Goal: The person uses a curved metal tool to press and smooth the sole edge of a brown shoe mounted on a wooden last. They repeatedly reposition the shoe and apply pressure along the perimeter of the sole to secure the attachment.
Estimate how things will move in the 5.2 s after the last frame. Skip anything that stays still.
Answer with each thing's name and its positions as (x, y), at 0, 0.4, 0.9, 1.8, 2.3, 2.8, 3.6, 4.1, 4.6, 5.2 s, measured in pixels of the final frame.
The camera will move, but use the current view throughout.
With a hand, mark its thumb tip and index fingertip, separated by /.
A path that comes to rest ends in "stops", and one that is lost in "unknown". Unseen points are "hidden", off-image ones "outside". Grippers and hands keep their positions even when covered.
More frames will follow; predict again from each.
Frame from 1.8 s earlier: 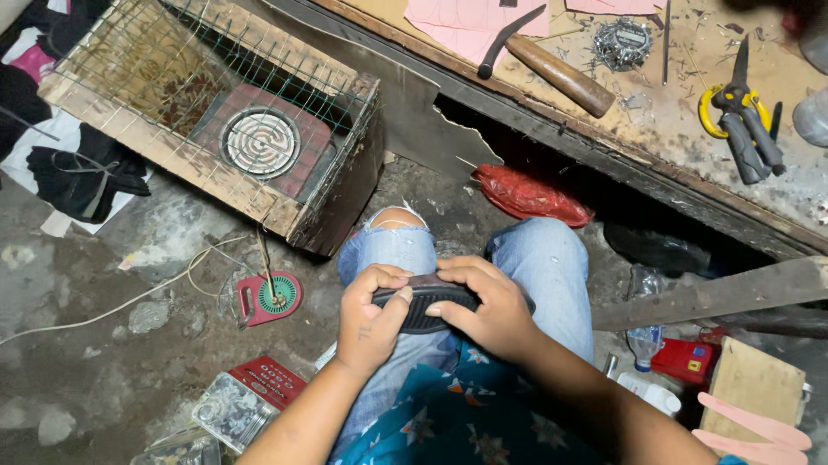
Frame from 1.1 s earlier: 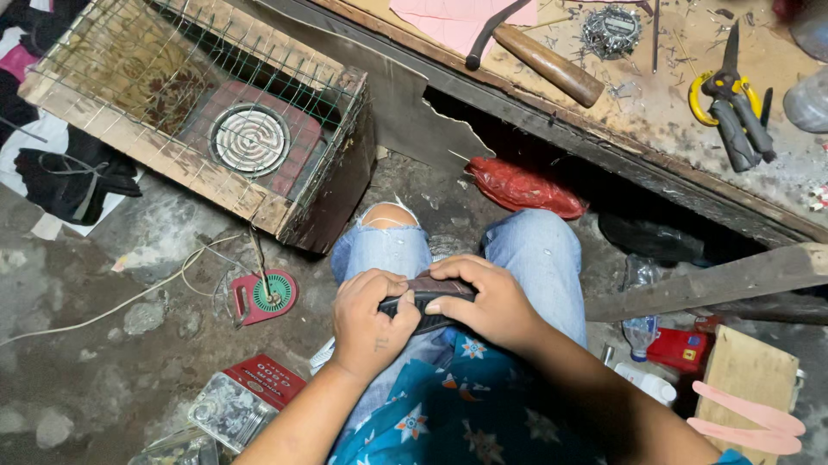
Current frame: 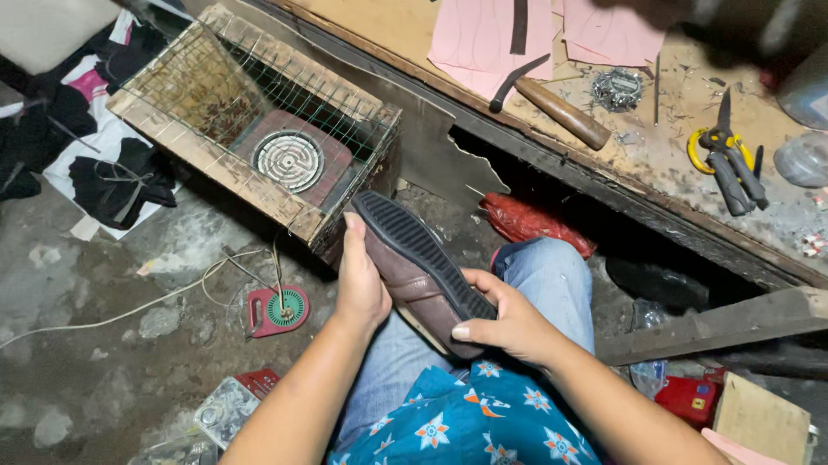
brown shoe with black sole on a wooden last: (422, 274) (471, 273) (479, 262) (481, 259) (483, 261) (484, 273) (476, 301) (473, 297) (469, 290) (467, 292)
cobbler's hammer with curved metal head and wooden handle: (549, 103) (549, 103) (550, 98) (529, 281) (687, 295) (620, 297) (534, 283) (537, 283) (511, 254) (529, 263)
left hand: (353, 217)/(389, 207) (477, 287)/(494, 230) (442, 289)/(413, 243) (442, 247)/(434, 232) (442, 251)/(436, 236) (440, 217)/(434, 220) (455, 211)/(443, 238) (439, 217)/(429, 244) (440, 213)/(430, 239) (437, 271)/(436, 231)
right hand: (456, 328)/(448, 278) (512, 246)/(513, 246) (550, 125)/(572, 106) (527, 308)/(542, 290) (601, 319)/(608, 303) (603, 291)/(591, 290) (500, 286)/(509, 303) (509, 266)/(525, 296) (472, 260)/(494, 279) (500, 256)/(505, 270)

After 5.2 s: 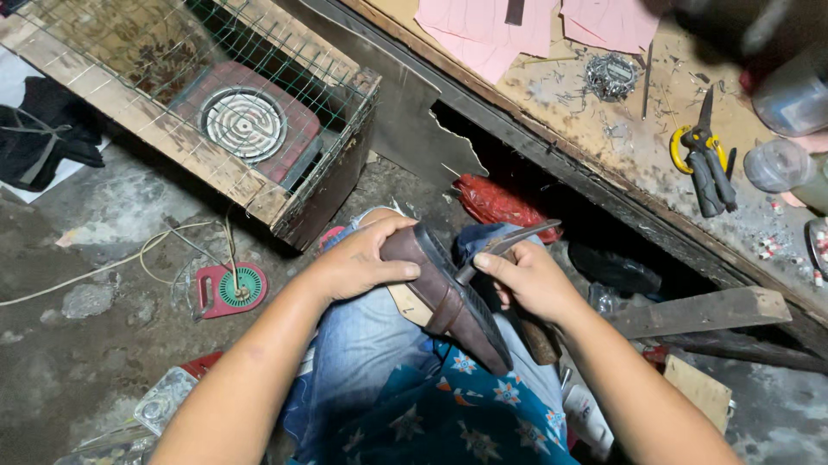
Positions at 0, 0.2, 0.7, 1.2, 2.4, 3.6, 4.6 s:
brown shoe with black sole on a wooden last: (445, 294) (445, 292) (433, 299) (437, 302) (434, 302) (446, 289) (383, 298)
cobbler's hammer with curved metal head and wooden handle: (511, 267) (509, 253) (516, 262) (511, 261) (497, 284) (543, 275) (495, 353)
left hand: (414, 272)/(413, 226) (417, 269)/(420, 224) (422, 257)/(423, 226) (429, 261)/(428, 242) (429, 257)/(427, 242) (457, 273)/(433, 223) (364, 297)/(379, 280)
right hand: (481, 257)/(484, 270) (473, 244)/(473, 250) (481, 279)/(485, 270) (474, 289)/(483, 283) (471, 317)/(488, 303) (505, 270)/(506, 271) (460, 372)/(481, 364)

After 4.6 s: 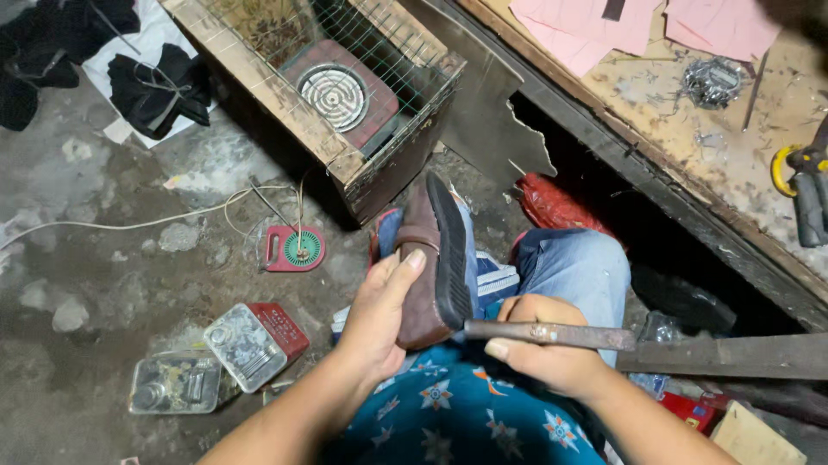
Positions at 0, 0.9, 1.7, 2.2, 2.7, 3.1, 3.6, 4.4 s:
brown shoe with black sole on a wooden last: (432, 261) (445, 203) (447, 181) (449, 219) (444, 267) (445, 258) (454, 264) (452, 277)
cobbler's hammer with curved metal head and wooden handle: (533, 333) (505, 255) (516, 228) (502, 288) (518, 293) (515, 240) (528, 250) (532, 284)
left hand: (415, 254)/(431, 246) (449, 227)/(426, 203) (453, 222)/(418, 188) (420, 188)/(422, 167) (411, 185)/(446, 195) (432, 183)/(451, 198) (430, 181)/(458, 193) (448, 195)/(457, 203)
right hand: (494, 344)/(516, 341) (480, 248)/(497, 264) (476, 233)/(495, 242) (468, 299)/(496, 270) (488, 297)/(497, 294) (476, 254)/(490, 268) (493, 252)/(502, 259) (494, 296)/(504, 295)

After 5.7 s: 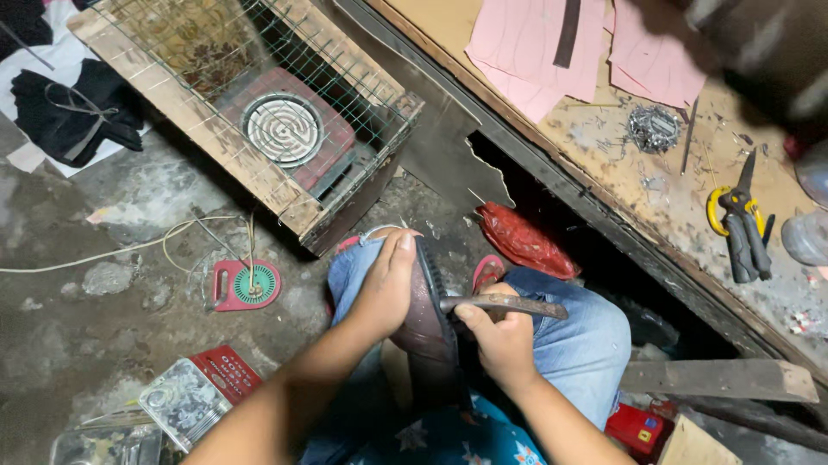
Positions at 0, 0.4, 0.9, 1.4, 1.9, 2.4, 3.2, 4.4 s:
brown shoe with black sole on a wooden last: (427, 320) (427, 319) (433, 335) (455, 289) (412, 346) (395, 308) (400, 285) (428, 256)
cobbler's hammer with curved metal head and wooden handle: (495, 309) (490, 263) (495, 257) (533, 352) (512, 400) (485, 385) (478, 368) (522, 350)
left hand: (404, 241)/(418, 236) (411, 238)/(419, 235) (438, 274)/(428, 237) (460, 328)/(460, 241) (420, 367)/(384, 277) (394, 303)/(413, 303) (400, 297)/(409, 286) (429, 307)/(418, 251)
right hand: (462, 308)/(475, 308) (445, 272)/(461, 270) (453, 258)/(463, 262) (495, 325)/(513, 325) (451, 409)/(476, 402) (448, 401)/(467, 402) (434, 365)/(455, 370) (472, 376)/(494, 316)

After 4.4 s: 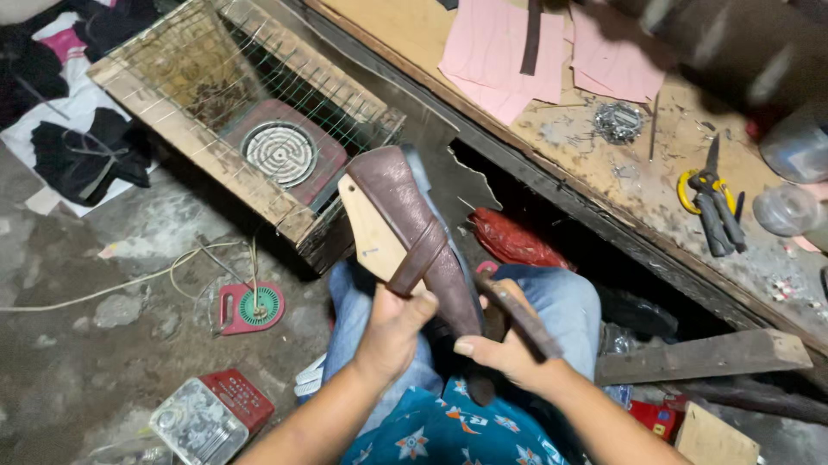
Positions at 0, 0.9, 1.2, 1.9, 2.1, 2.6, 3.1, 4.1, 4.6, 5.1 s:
brown shoe with black sole on a wooden last: (411, 239) (459, 289) (466, 294) (471, 292) (465, 288) (462, 284) (462, 284) (457, 281) (470, 285) (474, 285)
cobbler's hammer with curved metal head and wooden handle: (507, 323) (538, 302) (545, 280) (600, 354) (589, 338) (558, 285) (516, 245) (494, 232) (546, 318) (637, 350)
left hand: (415, 283)/(403, 238) (437, 239)/(419, 232) (435, 242)/(418, 233) (439, 232)/(419, 235) (437, 225)/(418, 230) (438, 220)/(418, 229) (434, 222)/(412, 225) (437, 234)/(414, 228) (435, 263)/(421, 250) (429, 264)/(418, 253)
right hand: (462, 350)/(480, 295) (501, 317)/(518, 314) (496, 289)/(506, 289) (562, 355)/(573, 354) (549, 342)/(561, 341) (521, 303)/(537, 300) (485, 269)/(495, 264) (469, 261)/(486, 250) (541, 370)/(545, 347) (563, 391)/(575, 353)

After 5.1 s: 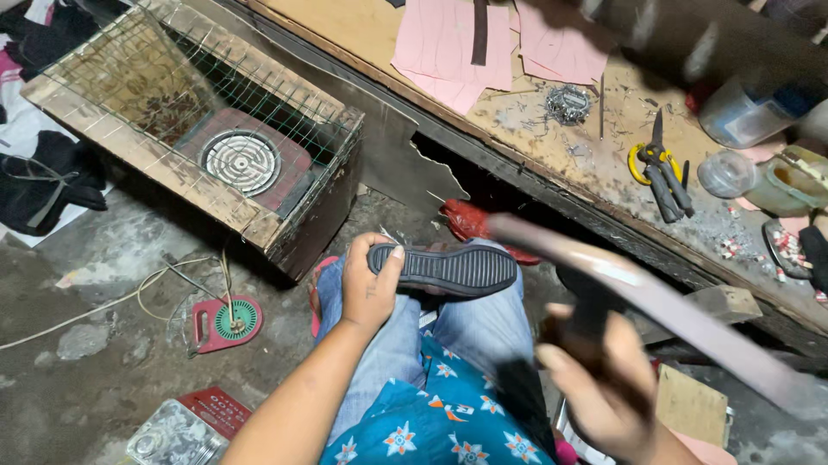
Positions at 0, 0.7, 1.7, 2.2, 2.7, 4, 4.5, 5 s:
cobbler's hammer with curved metal head and wooden handle: (595, 310) (487, 294) (452, 300) (504, 293) (517, 294) (564, 326) (784, 379) (618, 318)
left hand: (398, 253)/(387, 245) (398, 255)/(386, 245) (412, 295)/(397, 255) (405, 300)/(399, 255) (402, 292)/(410, 257) (413, 291)/(421, 261) stops
right hand: (533, 357)/(541, 320) (487, 336)/(501, 318) (466, 339)/(476, 331) (502, 336)/(511, 327) (513, 337)/(523, 326) (563, 376)/(573, 369) (616, 362)/(617, 353) (592, 342)/(596, 334)

